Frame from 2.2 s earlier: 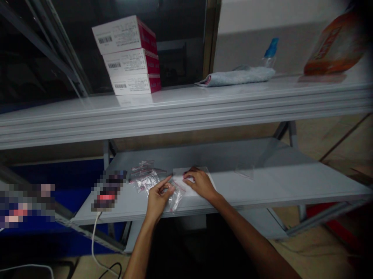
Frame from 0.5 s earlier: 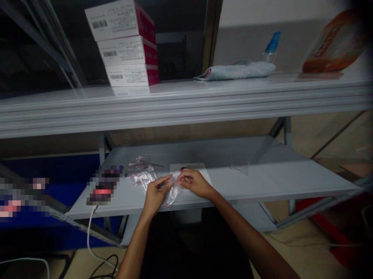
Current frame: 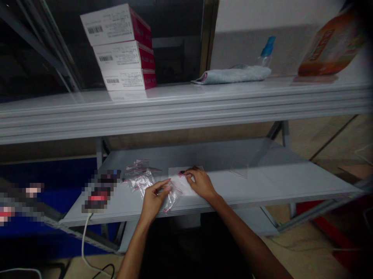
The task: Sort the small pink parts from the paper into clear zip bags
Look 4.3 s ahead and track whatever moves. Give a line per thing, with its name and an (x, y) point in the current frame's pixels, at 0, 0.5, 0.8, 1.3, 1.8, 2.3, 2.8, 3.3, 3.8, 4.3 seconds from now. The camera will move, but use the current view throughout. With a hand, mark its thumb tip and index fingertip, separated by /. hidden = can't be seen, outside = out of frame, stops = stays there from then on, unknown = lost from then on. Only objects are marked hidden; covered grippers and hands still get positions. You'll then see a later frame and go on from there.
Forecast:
right hand: (188, 176)/(184, 175) (189, 177)/(186, 176) (177, 187)/(177, 188) (183, 177)/(179, 177) (177, 183)/(176, 185) (189, 172)/(186, 172) (186, 173)/(185, 172) (188, 174)/(188, 176) (177, 191)/(173, 191) (193, 175)/(187, 174)

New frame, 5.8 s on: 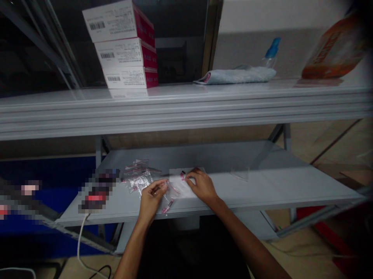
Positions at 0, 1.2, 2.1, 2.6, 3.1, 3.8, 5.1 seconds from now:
clear zip bag: (167, 201) (186, 209) (183, 208) (181, 208) (181, 208) (180, 210) hidden
left hand: (169, 187)/(168, 181) (180, 194)/(180, 196) (181, 194)/(181, 195) (179, 193)/(178, 194) (180, 194)/(180, 196) (181, 195)/(181, 198) (175, 192)/(172, 182)
right hand: (187, 179)/(185, 179) (184, 195)/(184, 197) (184, 194)/(184, 197) (182, 194)/(183, 195) (182, 194)/(183, 197) (184, 195)/(184, 200) (194, 181)/(190, 181)

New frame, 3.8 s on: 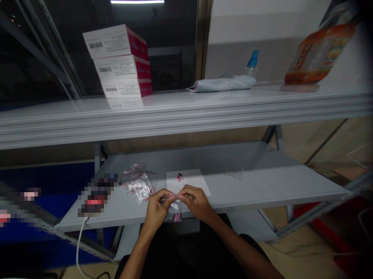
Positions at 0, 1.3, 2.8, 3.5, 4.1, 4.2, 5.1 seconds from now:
left hand: (177, 196)/(177, 199) (170, 193)/(167, 184) (171, 192)/(167, 181) (172, 192)/(167, 182) (170, 192)/(166, 182) (171, 192)/(167, 182) (167, 188)/(163, 181)
right hand: (179, 196)/(179, 201) (189, 182)/(186, 183) (176, 183)/(176, 183) (182, 181)/(178, 181) (184, 178)/(180, 179) (183, 178)/(180, 177) (177, 179)/(175, 180)

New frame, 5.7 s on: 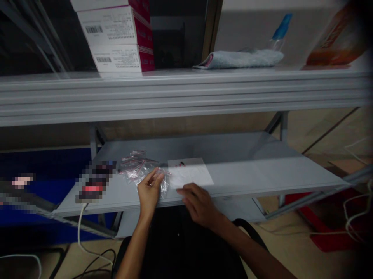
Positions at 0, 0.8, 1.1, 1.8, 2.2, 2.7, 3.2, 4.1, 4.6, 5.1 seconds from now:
left hand: (163, 174)/(158, 168) (165, 176)/(160, 168) (167, 176)/(162, 169) (167, 177)/(162, 168) (164, 175)/(160, 169) (170, 178)/(167, 170) (167, 176)/(163, 170) (169, 177)/(166, 170) (168, 176)/(165, 170) (170, 178)/(168, 171)
right hand: (184, 202)/(177, 196) (177, 165)/(175, 167) (177, 168)/(175, 172) (186, 160)/(184, 161) (186, 168)/(186, 168) (169, 176)/(168, 177) (185, 166)/(181, 168) (172, 172)/(169, 163) (187, 166)/(185, 166) (176, 166)/(171, 167)

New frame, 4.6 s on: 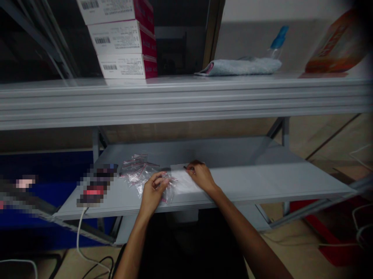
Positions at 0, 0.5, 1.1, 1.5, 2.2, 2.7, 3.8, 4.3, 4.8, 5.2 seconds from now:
clear zip bag: (168, 191) (169, 193) (170, 193) (170, 192) (174, 201) (177, 200) stops
left hand: (170, 180)/(167, 174) (172, 183)/(170, 176) (171, 182)/(169, 175) (170, 182)/(169, 175) (175, 188)/(174, 191) (176, 188)/(175, 189) (176, 188)/(176, 188) (175, 187)/(174, 187) (174, 184)/(173, 186) (177, 188)/(176, 188)
right hand: (189, 170)/(187, 170) (178, 170)/(173, 172) (179, 171)/(178, 171) (172, 180)/(169, 181) (179, 189)/(179, 192) (179, 189)/(178, 190) (179, 187)/(179, 189) (179, 188)/(178, 187) (180, 186)/(180, 187) (180, 187)/(181, 189)

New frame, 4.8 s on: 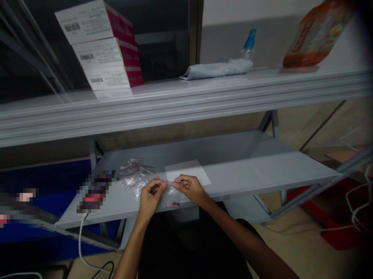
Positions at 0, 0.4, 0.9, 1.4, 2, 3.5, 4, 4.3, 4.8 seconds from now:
pile of clear zip bags: (135, 175) (135, 175) (135, 175) (135, 175) (135, 175) (140, 176) (122, 152) (142, 177) (145, 176)
left hand: (167, 185)/(167, 186) (170, 187)/(169, 188) (166, 185)/(165, 185) (167, 188)/(166, 188) (170, 190)/(170, 190) (136, 187)/(124, 175) (121, 183)/(112, 177) (129, 189)/(131, 177) (123, 176)/(129, 165)
right hand: (173, 186)/(174, 187) (173, 186)/(175, 188) (174, 183)/(175, 185) (173, 185)/(174, 188) (173, 188)/(173, 192) (137, 176)/(128, 168) (138, 159)/(127, 154) (162, 180)/(155, 169) (191, 183)/(187, 173)

